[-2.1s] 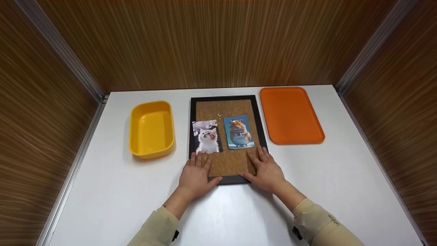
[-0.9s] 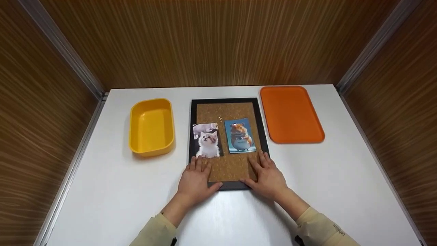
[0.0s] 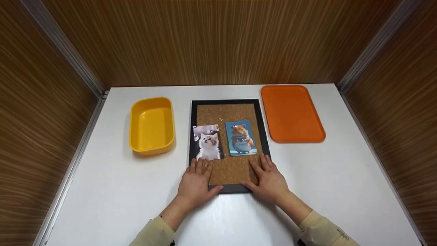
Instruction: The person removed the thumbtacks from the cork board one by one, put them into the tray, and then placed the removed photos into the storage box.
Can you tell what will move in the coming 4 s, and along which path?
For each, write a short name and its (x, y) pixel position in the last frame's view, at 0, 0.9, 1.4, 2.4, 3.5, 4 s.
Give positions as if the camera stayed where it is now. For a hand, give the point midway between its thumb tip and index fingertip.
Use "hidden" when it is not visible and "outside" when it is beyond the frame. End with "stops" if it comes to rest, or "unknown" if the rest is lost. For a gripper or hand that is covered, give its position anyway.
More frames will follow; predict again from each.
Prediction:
left hand: (220, 173) (218, 173) (218, 173) (236, 150) (244, 149) (244, 150)

